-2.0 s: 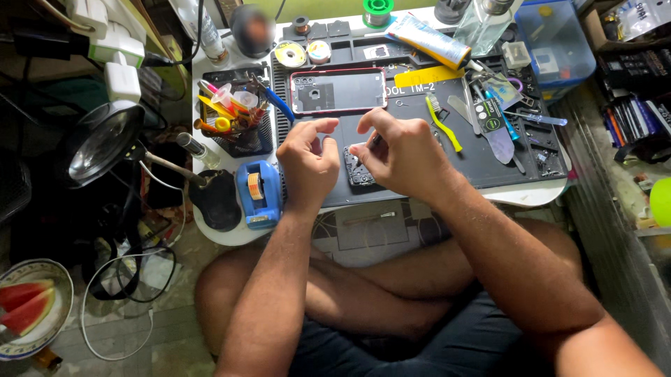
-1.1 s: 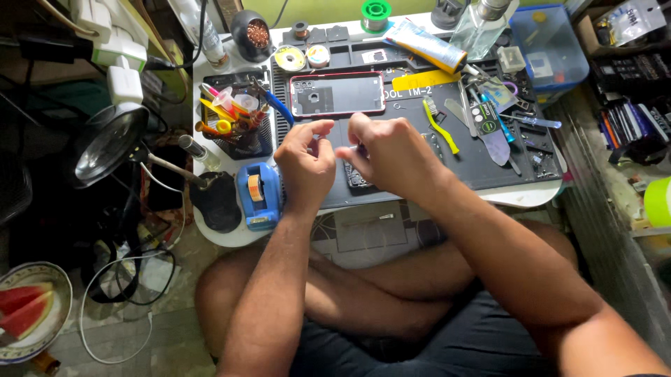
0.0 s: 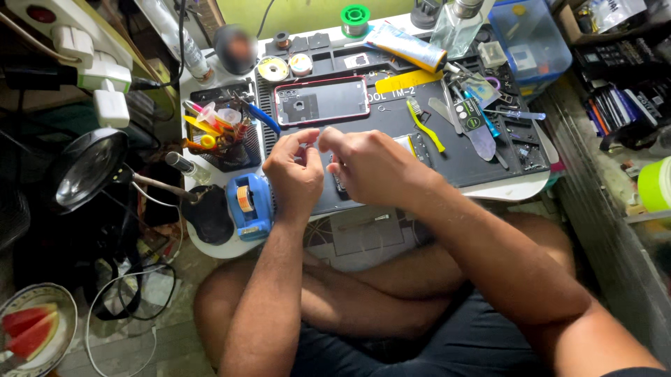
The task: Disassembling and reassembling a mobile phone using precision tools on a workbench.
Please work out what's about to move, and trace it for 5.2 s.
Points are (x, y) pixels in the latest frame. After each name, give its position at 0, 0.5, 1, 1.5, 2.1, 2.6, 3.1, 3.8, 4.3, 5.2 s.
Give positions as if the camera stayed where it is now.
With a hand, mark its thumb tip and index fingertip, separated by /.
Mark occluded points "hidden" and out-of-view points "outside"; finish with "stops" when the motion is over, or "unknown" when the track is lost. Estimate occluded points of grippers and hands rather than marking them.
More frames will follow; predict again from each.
opened phone with exposed battery: (377, 164) (377, 164) (380, 164) (373, 135) (347, 151) (345, 150) (346, 152) (349, 152) stops
left hand: (309, 147)/(318, 133) (338, 155)/(340, 140) (369, 198)/(361, 139) (369, 166)/(292, 93) (357, 152)/(334, 122) (362, 146)/(329, 110) (363, 153)/(332, 112) (348, 153)/(322, 110) (310, 145)/(326, 111) (327, 142)/(332, 106)
right hand: (337, 168)/(332, 155) (442, 110)/(429, 111) (398, 138)/(390, 126) (391, 127)/(387, 134) (357, 171)/(365, 144) (359, 170)/(368, 136) (365, 166)/(369, 136) (364, 154)/(366, 133) (366, 147)/(367, 129) (366, 153)/(371, 123)

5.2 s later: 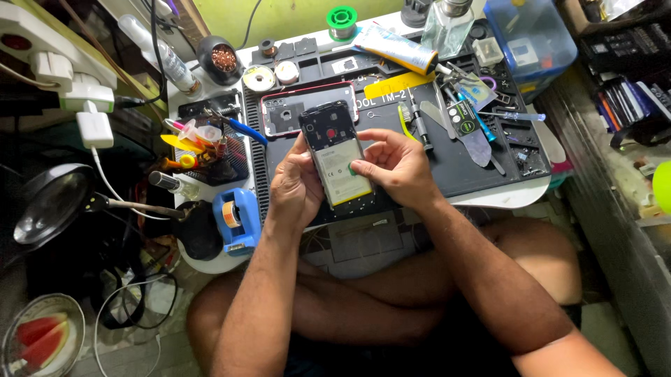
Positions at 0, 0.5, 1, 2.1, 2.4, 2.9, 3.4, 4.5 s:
opened phone with exposed battery: (338, 158) (344, 160) (346, 164) (348, 170) (351, 174) (351, 176) stops
left hand: (310, 154)/(315, 116) (310, 151)/(319, 123) (354, 176)/(316, 122) (348, 181)/(326, 127) (348, 182)/(326, 128) (350, 185)/(329, 129) (353, 188)/(334, 128) (355, 189)/(336, 126)
right hand: (351, 164)/(355, 132) (349, 168)/(352, 150) (351, 171)/(357, 153) (372, 157)/(366, 158) (371, 159)/(366, 160) (373, 160)/(368, 163) (380, 151)/(376, 154) (381, 157)/(378, 153)

